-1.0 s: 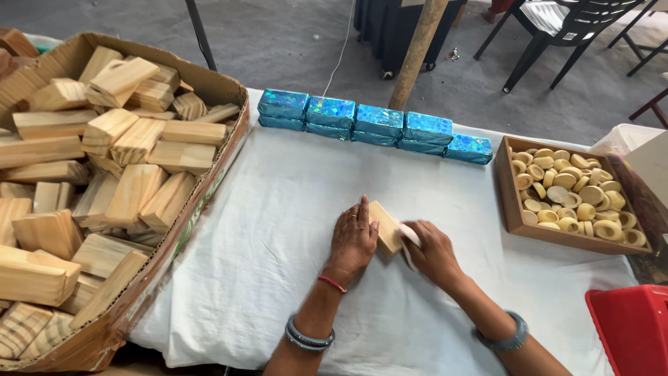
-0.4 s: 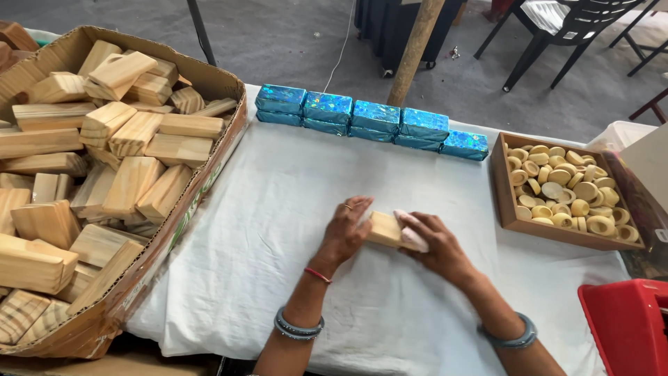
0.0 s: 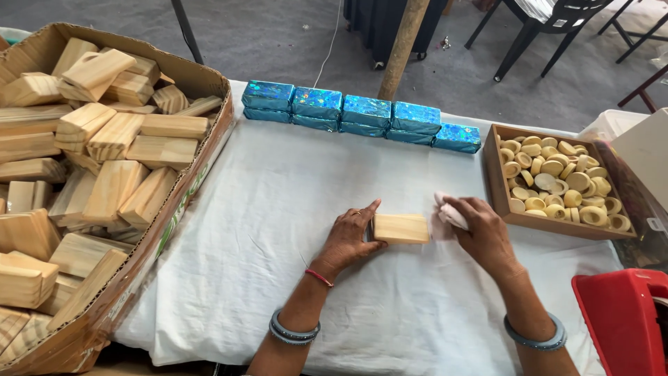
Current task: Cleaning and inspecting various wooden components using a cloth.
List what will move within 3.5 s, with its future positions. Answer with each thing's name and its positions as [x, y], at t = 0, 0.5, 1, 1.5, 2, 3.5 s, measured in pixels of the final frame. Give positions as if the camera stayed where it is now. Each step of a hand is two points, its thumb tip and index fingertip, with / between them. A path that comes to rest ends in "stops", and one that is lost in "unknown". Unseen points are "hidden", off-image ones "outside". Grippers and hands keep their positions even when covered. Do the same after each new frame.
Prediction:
light wooden block: [400, 229] [399, 226] [398, 223] [386, 216] [381, 216] [388, 224]
small pale pink cloth: [450, 215] [388, 225] [429, 225] [414, 221] [409, 222] [450, 218]
left hand: [386, 250]/[378, 200] [381, 240]/[374, 197] [391, 229]/[381, 202] [370, 211]/[375, 206] [371, 214]/[374, 204] [380, 219]/[373, 199]
right hand: [447, 232]/[443, 201] [383, 245]/[378, 217] [414, 238]/[419, 207] [412, 233]/[418, 203] [402, 243]/[401, 214] [448, 212]/[450, 209]

